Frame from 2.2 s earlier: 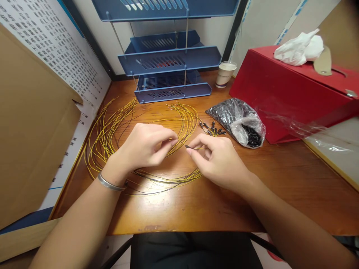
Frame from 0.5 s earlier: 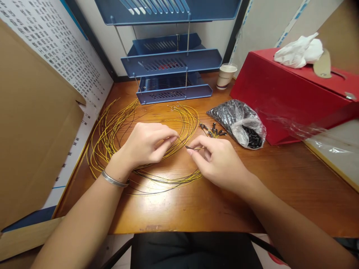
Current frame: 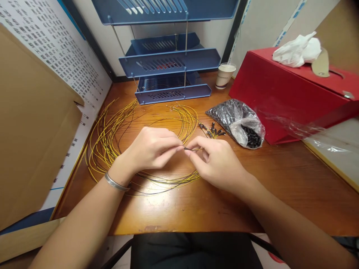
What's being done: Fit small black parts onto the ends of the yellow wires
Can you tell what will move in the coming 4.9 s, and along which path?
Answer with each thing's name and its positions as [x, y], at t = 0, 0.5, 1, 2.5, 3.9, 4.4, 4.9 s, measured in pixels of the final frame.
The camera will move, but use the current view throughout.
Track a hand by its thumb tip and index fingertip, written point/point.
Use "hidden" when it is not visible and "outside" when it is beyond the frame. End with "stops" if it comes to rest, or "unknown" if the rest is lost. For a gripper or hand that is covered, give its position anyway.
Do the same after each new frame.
yellow wire: [183, 147] [178, 140] [174, 136] [178, 143] [183, 151] [180, 146] [184, 149]
left hand: [180, 149]/[182, 150] [174, 140]/[172, 144] [169, 136]/[168, 138] [173, 144]/[174, 146] [181, 154]/[184, 156] [174, 148]/[176, 152] [182, 152]/[184, 151]
right hand: [188, 152]/[188, 154] [189, 152]/[189, 154] [190, 151]/[190, 153] [191, 154]/[191, 156] [190, 155]/[192, 157] [191, 154]/[193, 157] [193, 152]/[196, 157]

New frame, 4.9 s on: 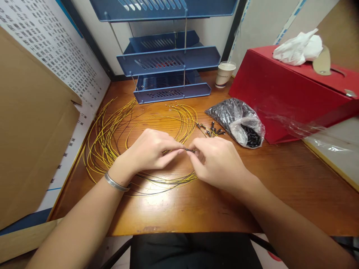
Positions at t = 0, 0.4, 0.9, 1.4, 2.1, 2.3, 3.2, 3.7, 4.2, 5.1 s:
small black connector sleeve: [188, 149] [189, 149] [188, 150] [188, 147] [187, 139] [191, 138] [195, 140] [195, 142] [192, 147] [195, 142]
yellow wire: [183, 149] [180, 144] [183, 149] [182, 146] [194, 131] [186, 140] [187, 148] [187, 149] [185, 152] [185, 148]
left hand: [181, 151]/[184, 151] [175, 147]/[177, 148] [182, 152]/[183, 152] [179, 148]/[180, 149] [180, 144]/[179, 147] [181, 145]/[180, 147] [184, 154]/[174, 160] [185, 155]/[170, 163] [184, 155]/[175, 162] [182, 155]/[173, 160]
right hand: [192, 152]/[195, 156] [192, 151]/[194, 154] [191, 152]/[195, 157] [191, 149]/[192, 152] [195, 137]/[204, 142] [187, 142]/[190, 144] [188, 141]/[193, 153] [187, 143]/[198, 155] [185, 148]/[196, 159] [188, 144]/[195, 152]

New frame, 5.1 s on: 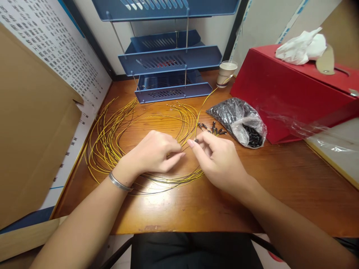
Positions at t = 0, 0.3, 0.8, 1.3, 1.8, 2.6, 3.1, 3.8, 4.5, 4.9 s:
small black connector sleeve: [196, 141] [195, 142] [199, 138] [201, 136] [196, 141] [196, 141] [201, 137] [203, 134] [209, 131] [199, 138]
yellow wire: [187, 148] [188, 148] [187, 147] [189, 145] [190, 146] [190, 147] [191, 145] [194, 141] [196, 138] [190, 145]
left hand: [184, 155]/[174, 159] [186, 152]/[174, 159] [180, 153]/[168, 161] [186, 156]/[170, 159] [184, 152]/[179, 157] [187, 153]/[179, 158] [186, 152]/[177, 158] [192, 153]/[180, 159] [191, 149]/[176, 158] [192, 152]/[174, 159]
right hand: [190, 143]/[197, 152] [190, 144]/[196, 153] [193, 141]/[200, 150] [197, 138]/[198, 147] [194, 142]/[193, 152] [194, 142]/[192, 150] [198, 137]/[196, 146] [203, 133]/[201, 140] [209, 128]/[207, 137] [197, 136]/[199, 146]

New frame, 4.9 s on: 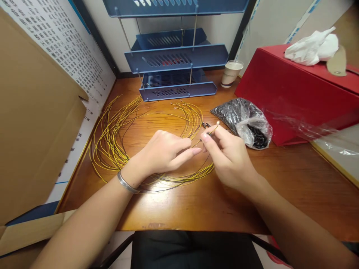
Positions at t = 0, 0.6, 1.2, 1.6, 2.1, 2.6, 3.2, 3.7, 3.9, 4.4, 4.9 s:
small black connector sleeve: [205, 137] [205, 136] [207, 134] [209, 134] [205, 135] [200, 141] [199, 135] [199, 134] [199, 134] [199, 136] [233, 113]
yellow wire: [196, 144] [197, 143] [196, 142] [196, 142] [195, 142] [195, 146] [194, 155] [193, 159] [192, 159] [191, 160] [195, 152]
left hand: [198, 151]/[179, 158] [194, 150]/[180, 158] [192, 150]/[179, 158] [192, 150]/[179, 158] [196, 150]/[192, 139] [194, 143]/[196, 141] [193, 137]/[194, 137] [193, 138]/[195, 138] [193, 138]/[195, 137] [192, 138]/[196, 139] [182, 129]/[182, 128]
right hand: [203, 135]/[204, 145] [202, 137]/[204, 145] [201, 137]/[204, 142] [201, 137]/[204, 142] [199, 138]/[202, 142] [199, 144]/[199, 147] [197, 141]/[195, 137] [199, 139]/[193, 140] [199, 140]/[193, 142] [197, 142]/[192, 143] [228, 116]/[227, 121]

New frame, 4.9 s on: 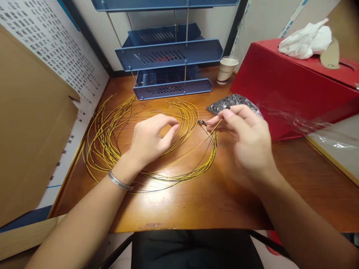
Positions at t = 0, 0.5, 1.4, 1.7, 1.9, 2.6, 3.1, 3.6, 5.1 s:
small black connector sleeve: [227, 109] [231, 107] [219, 108] [216, 118] [212, 119] [212, 126] [212, 126] hidden hidden
yellow wire: [190, 151] [201, 169] [209, 187] stops
left hand: [176, 128]/[177, 127] [170, 120]/[168, 112] [129, 105]/[103, 105] [131, 108]/[103, 104] [145, 108]/[136, 104] [170, 107]/[170, 108] [188, 106]/[186, 106] [197, 114]/[194, 111] [165, 104]/[168, 102]
right hand: [222, 113]/[221, 118] [228, 104]/[223, 111] [217, 113]/[213, 111] [216, 122]/[212, 119] [214, 123]/[211, 123] [212, 128]/[211, 126] [210, 128]/[209, 127] [209, 125]/[208, 127] [195, 130]/[194, 132]

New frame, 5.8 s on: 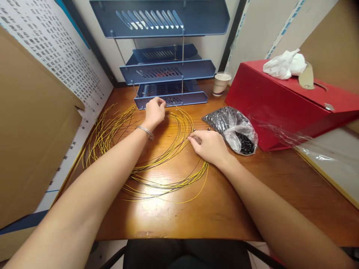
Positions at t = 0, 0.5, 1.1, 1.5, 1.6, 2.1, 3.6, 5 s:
yellow wire: [181, 111] [183, 108] [189, 109] [188, 112] [189, 114] [184, 108] [228, 181] [215, 183]
left hand: [164, 104]/[166, 105] [165, 96]/[166, 95] [168, 99]/[168, 100] [159, 102]/[159, 102] [158, 103]/[159, 103] [166, 96]/[167, 97] [203, 185]/[198, 192] [187, 130]/[175, 140]
right hand: [191, 138]/[190, 139] [195, 133]/[194, 126] [200, 123]/[197, 118] [190, 118]/[195, 114] [190, 119]/[195, 114] [179, 119]/[182, 121] [219, 126]/[211, 137] [199, 133]/[203, 144]

